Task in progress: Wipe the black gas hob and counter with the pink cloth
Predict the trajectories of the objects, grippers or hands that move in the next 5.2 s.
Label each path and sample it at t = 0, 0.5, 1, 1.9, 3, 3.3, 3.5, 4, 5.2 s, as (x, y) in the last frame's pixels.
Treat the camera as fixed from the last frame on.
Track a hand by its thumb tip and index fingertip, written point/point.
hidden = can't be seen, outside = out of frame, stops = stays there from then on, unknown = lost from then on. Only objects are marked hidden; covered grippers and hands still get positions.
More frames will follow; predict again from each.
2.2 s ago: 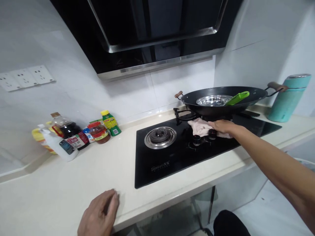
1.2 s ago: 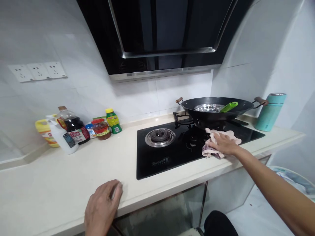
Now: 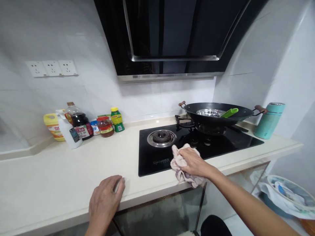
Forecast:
pink cloth: (185, 165) (180, 142) (175, 155) (241, 147) (145, 170) (175, 152) (172, 152) (128, 180) (164, 182)
left hand: (121, 181)/(121, 180) (121, 181)/(120, 180) (120, 182)/(120, 180) (121, 181)/(120, 180) (119, 182)/(121, 181) (119, 183)/(121, 181) (121, 182)/(122, 181) (117, 182)/(115, 173) (123, 180)/(121, 179)
right hand: (180, 166)/(179, 160) (170, 143)/(174, 136) (171, 161)/(168, 145) (235, 141)/(243, 139) (145, 165)/(145, 155) (173, 148)/(172, 140) (166, 154)/(166, 144) (128, 188)/(120, 176) (160, 193)/(158, 175)

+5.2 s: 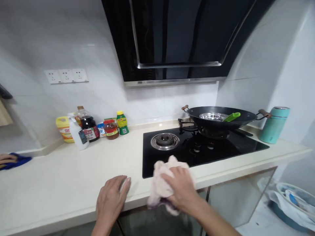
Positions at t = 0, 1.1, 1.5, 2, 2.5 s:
pink cloth: (167, 184) (239, 154) (182, 176) (173, 180) (185, 181)
left hand: (128, 181)/(127, 179) (128, 180)/(126, 179) (130, 180)/(127, 178) (195, 193)/(190, 172) (201, 188)/(200, 178)
right hand: (164, 194)/(162, 177) (244, 154)/(242, 150) (181, 182)/(182, 169) (208, 151)/(202, 151) (205, 156)/(203, 158)

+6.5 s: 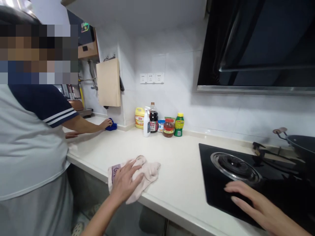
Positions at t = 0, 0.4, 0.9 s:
left hand: (140, 174)/(141, 167) (136, 180)/(140, 173) (132, 181)/(137, 175)
right hand: (234, 200)/(226, 193) (159, 144)/(159, 140) (144, 122)/(149, 118)

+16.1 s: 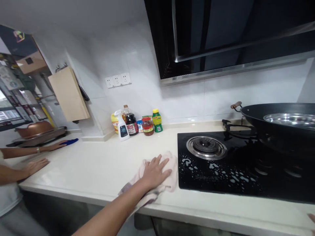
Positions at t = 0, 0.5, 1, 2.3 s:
pink cloth: (154, 178) (145, 158) (120, 188) (220, 212)
left hand: (170, 171)/(168, 160) (156, 149)/(154, 144) (135, 176)/(134, 166) outside/(222, 217)

